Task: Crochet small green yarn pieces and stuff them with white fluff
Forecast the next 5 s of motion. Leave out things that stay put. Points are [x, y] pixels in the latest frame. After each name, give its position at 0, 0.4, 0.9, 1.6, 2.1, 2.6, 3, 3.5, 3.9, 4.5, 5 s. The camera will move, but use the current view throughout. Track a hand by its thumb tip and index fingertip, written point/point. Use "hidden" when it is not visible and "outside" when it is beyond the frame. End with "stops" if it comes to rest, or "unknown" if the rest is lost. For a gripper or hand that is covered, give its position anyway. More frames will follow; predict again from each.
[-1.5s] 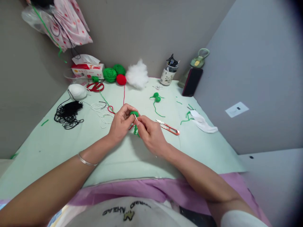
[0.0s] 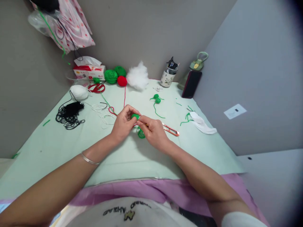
small green crocheted ball: [135, 117] [136, 121] [137, 118] [140, 115] [141, 114] [133, 112] [129, 108] [134, 112] [135, 113] [137, 115] [126, 107]
yellow-handled crochet hook: hidden hidden [153, 130] [154, 127] [155, 127] [152, 125] [149, 123] [150, 131] [153, 131] [144, 129] [137, 147]
left hand: [139, 119]/[137, 115] [141, 118]/[137, 117] [141, 110]/[137, 114] [144, 118]/[142, 116] [143, 111]/[142, 113] [138, 111]/[136, 107] [135, 108]/[131, 104] [137, 115]/[138, 109] [138, 117]/[138, 110] [139, 115]/[141, 114] [132, 107]/[127, 103]
right hand: [138, 123]/[142, 130] [140, 115]/[141, 122] [143, 112]/[142, 119] [145, 110]/[145, 117] [147, 109]/[145, 117] [136, 121]/[133, 125] [141, 119]/[139, 118] [139, 120]/[132, 126] [140, 119]/[134, 125] [136, 126]/[136, 129] [128, 140]/[122, 148]

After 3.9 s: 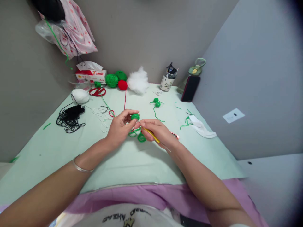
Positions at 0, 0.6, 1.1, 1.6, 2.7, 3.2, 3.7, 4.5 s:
small green crocheted ball: [135, 117] [137, 119] [126, 111] [130, 116] [122, 110] [110, 104] [105, 102] [133, 117]
yellow-handled crochet hook: [152, 135] [144, 133] [137, 151] [158, 121] [150, 124] [171, 136] [191, 166] [167, 116]
coil of green yarn: [142, 137] [142, 137] [142, 137] [142, 137] [142, 137] [147, 147] [157, 160] [148, 167]
left hand: [138, 121]/[138, 114] [139, 119]/[141, 118] [132, 111]/[127, 108] [137, 115]/[133, 112] [128, 109]/[121, 106] [115, 101]/[113, 100] [109, 99]/[106, 99] [136, 114]/[138, 115]
right hand: [140, 123]/[134, 129] [136, 130]/[136, 133] [128, 144]/[122, 152] [149, 114]/[145, 113] [139, 120]/[138, 128] [158, 145]/[152, 152] [200, 205]/[211, 206] [178, 104]/[161, 115]

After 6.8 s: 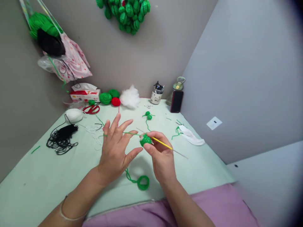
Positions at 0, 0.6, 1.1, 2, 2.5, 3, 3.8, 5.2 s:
small green crocheted ball: [145, 141] [142, 145] [140, 148] [140, 156] [141, 158] [141, 158] [140, 159] [146, 162]
yellow-handled crochet hook: [161, 143] [159, 149] [164, 148] [169, 144] [165, 150] [162, 150] [166, 146] [171, 180]
left hand: [142, 147]/[139, 136] [138, 148]/[139, 130] [142, 151]/[136, 127] [142, 159]/[139, 124] [141, 160]/[141, 125] [140, 161]/[140, 126] [139, 161]/[145, 131] [148, 159]/[146, 137]
right hand: [143, 144]/[148, 136] [141, 148]/[144, 139] [155, 143]/[150, 138] [159, 145]/[153, 146] [152, 152]/[146, 152] [152, 151]/[148, 150] [158, 148]/[150, 152] [157, 168]/[149, 165]

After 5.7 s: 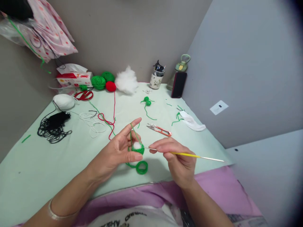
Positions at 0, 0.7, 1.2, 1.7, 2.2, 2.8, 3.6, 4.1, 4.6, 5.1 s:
small green crocheted ball: [138, 149] [144, 155] [144, 148] [145, 149] [143, 152] [138, 149] [142, 152] [140, 151] stops
yellow-handled crochet hook: [184, 154] [174, 152] [175, 144] [177, 146] [169, 146] [179, 144] [174, 138] [176, 140] [181, 142] [179, 142]
left hand: [144, 153]/[141, 119] [144, 149]/[152, 131] [144, 144]/[140, 122] [149, 153]/[143, 124] [149, 155]/[142, 122] [139, 147]/[146, 128] [148, 157]/[146, 129] [147, 155]/[146, 129] [143, 148]/[144, 138] [141, 146]/[142, 142]
right hand: [163, 152]/[157, 151] [158, 151]/[150, 150] [160, 142]/[152, 142] [162, 143]/[155, 143] [152, 147]/[144, 146] [167, 141]/[161, 140] [164, 140]/[157, 143] [162, 143]/[154, 145] [167, 138]/[159, 138] [165, 140]/[157, 141]

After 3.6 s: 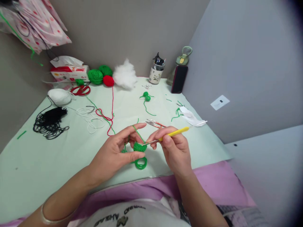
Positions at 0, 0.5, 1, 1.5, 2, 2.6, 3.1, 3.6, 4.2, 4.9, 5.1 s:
yellow-handled crochet hook: [174, 133] [177, 135] [182, 137] [179, 137] [181, 140] [175, 137] [178, 139] [153, 172] [182, 143] [182, 149] [180, 137]
left hand: [146, 153]/[145, 124] [145, 151]/[145, 124] [142, 143]/[143, 133] [139, 141]/[141, 138] [139, 142]/[142, 140] [147, 154]/[144, 121] [145, 154]/[146, 124] [144, 143]/[142, 123] [145, 153]/[143, 125] [142, 143]/[146, 128] [139, 142]/[145, 131]
right hand: [164, 135]/[156, 138] [161, 138]/[153, 140] [166, 133]/[158, 133] [165, 136]/[157, 136] [163, 136]/[156, 136] [162, 137]/[155, 140] [160, 141]/[151, 144] [144, 149]/[135, 154] [167, 142]/[160, 141] [163, 142]/[155, 140] [170, 136]/[163, 136]

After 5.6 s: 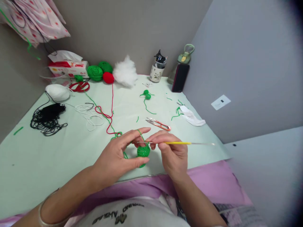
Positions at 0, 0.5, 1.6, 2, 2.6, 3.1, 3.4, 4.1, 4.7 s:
small green crocheted ball: [143, 151] [140, 153] [138, 151] [140, 145] [140, 149] [140, 155] [144, 148] [140, 151] [146, 149]
yellow-handled crochet hook: [176, 143] [171, 133] [164, 168] [157, 176] [182, 152] [174, 140] [160, 174] [174, 136] [166, 137]
left hand: [148, 157]/[150, 129] [145, 158]/[151, 144] [143, 155]/[148, 134] [140, 143]/[142, 128] [146, 156]/[146, 126] [143, 162]/[151, 137] [147, 153]/[147, 131] [141, 151]/[148, 138] [147, 154]/[144, 127]
right hand: [157, 143]/[151, 143] [163, 137]/[155, 141] [146, 155]/[140, 157] [150, 151]/[140, 154] [161, 148]/[156, 147] [165, 142]/[159, 146] [147, 153]/[138, 151] [165, 136]/[160, 140] [157, 136]/[151, 138]

